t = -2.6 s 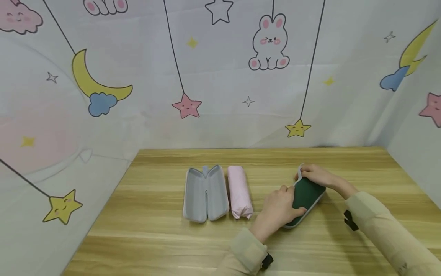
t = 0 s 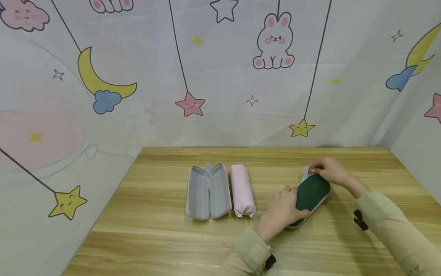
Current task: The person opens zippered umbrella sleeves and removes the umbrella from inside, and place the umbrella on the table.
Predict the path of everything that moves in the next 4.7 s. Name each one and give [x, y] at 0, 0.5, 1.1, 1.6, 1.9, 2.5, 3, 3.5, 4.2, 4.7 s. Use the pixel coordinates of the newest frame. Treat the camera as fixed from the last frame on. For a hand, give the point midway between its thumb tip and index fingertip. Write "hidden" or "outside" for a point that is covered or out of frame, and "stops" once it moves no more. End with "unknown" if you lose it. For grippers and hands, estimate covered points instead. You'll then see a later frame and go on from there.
right hand: [304, 171] [306, 169] [308, 170] [308, 169] [309, 170] [309, 170] [310, 170] [311, 170] [314, 171] [316, 173]

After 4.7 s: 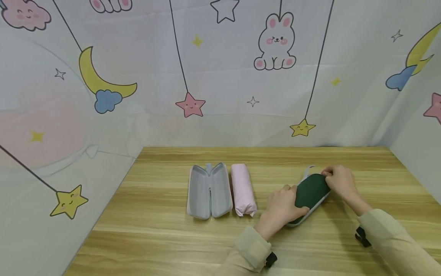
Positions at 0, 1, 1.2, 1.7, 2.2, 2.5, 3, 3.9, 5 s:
right hand: [317, 172] [320, 176] [321, 177] [324, 180] [326, 181] [326, 182] [327, 184] [329, 188] [329, 190]

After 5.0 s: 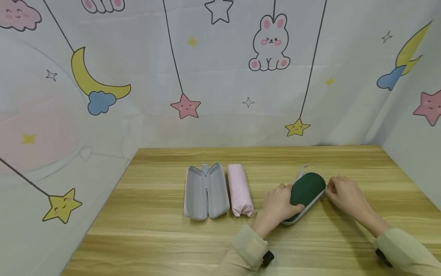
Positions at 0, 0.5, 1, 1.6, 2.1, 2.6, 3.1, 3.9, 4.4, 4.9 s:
right hand: [324, 189] [324, 189] [325, 190] [324, 192] [324, 193] [324, 194] [322, 194] [317, 200] [315, 202] [314, 204]

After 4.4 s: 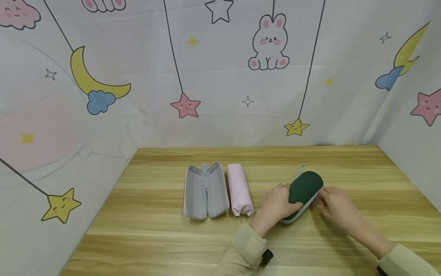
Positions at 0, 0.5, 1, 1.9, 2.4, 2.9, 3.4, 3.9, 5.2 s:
right hand: [314, 201] [313, 204] [312, 206] [310, 207] [308, 209] [306, 211] [304, 213] [301, 215] [299, 218]

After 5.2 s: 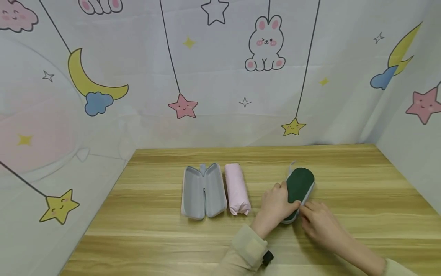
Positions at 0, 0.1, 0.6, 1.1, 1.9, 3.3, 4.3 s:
right hand: [295, 217] [296, 217] [300, 219] [302, 221] [301, 224] [303, 224] [305, 225]

